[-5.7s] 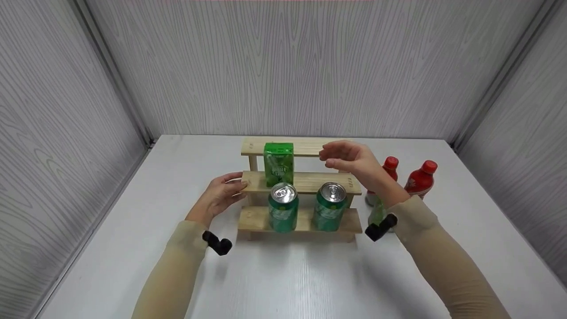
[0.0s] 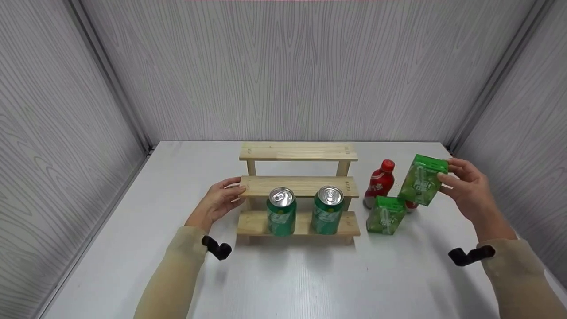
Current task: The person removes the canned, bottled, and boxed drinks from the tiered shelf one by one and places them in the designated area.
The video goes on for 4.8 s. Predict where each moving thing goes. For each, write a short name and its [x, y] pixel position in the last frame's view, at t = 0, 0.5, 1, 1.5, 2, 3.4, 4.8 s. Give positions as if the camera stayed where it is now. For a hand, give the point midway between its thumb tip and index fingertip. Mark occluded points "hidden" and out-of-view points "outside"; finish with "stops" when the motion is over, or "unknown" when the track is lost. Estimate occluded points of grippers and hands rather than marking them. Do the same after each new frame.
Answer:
green drink carton: [423, 180] [433, 196] [425, 210] [420, 215] [420, 217] [427, 216] [427, 216]
right hand: [436, 166] [445, 182] [432, 194] [426, 199] [427, 201] [446, 188] [369, 194]

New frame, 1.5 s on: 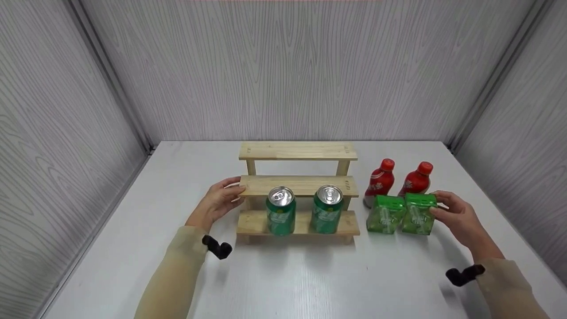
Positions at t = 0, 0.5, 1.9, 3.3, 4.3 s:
right hand: [426, 198] [427, 200] [446, 187] [368, 193] [337, 202]

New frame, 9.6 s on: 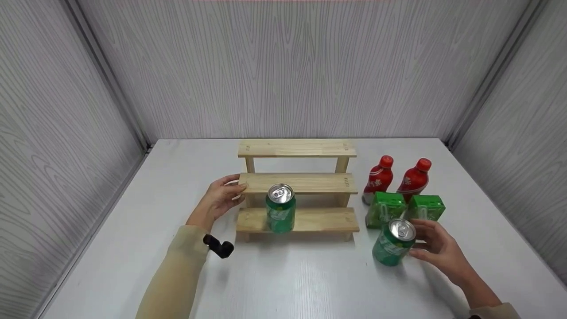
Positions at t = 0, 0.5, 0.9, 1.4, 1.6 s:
right hand: [407, 230] [418, 222] [420, 209] [405, 197] [393, 192]

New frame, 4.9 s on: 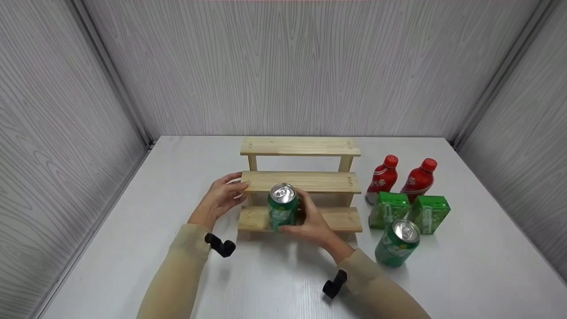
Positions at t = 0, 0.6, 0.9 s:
green Sprite can: [283, 207] [290, 207] [298, 205]
right hand: [280, 204] [288, 203] [295, 201]

